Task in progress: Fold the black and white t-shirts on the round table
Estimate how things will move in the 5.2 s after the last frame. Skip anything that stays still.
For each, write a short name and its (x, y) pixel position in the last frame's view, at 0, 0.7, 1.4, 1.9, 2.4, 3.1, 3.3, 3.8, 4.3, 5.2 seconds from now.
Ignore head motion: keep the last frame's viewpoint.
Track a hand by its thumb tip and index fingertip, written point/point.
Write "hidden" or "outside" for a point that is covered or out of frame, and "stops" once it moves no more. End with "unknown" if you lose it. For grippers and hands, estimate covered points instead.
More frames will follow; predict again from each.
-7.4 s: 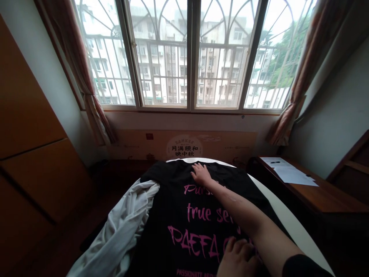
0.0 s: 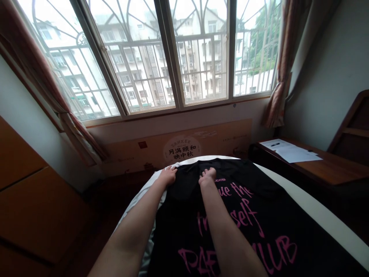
black t-shirt with pink lettering: (231, 235) (233, 230) (230, 243) (226, 239) (225, 238) (225, 232) (223, 232) (223, 233) (234, 247) (231, 233)
left hand: (174, 175)/(178, 170) (193, 179)/(187, 172) (213, 192)/(206, 181) (272, 203)/(265, 191) (263, 186)/(265, 188) (234, 171)/(227, 171) (233, 167)/(228, 167) (268, 183)/(257, 173) (235, 196)/(232, 183) (171, 218)/(174, 206)
right hand: (202, 158)/(203, 157) (221, 153)/(224, 151) (286, 192)/(281, 173) (277, 187)/(276, 177) (281, 188)/(270, 176) (281, 189)/(267, 179) (280, 189)/(267, 179) (280, 191)/(266, 179) (282, 191)/(269, 180) (174, 167)/(177, 164)

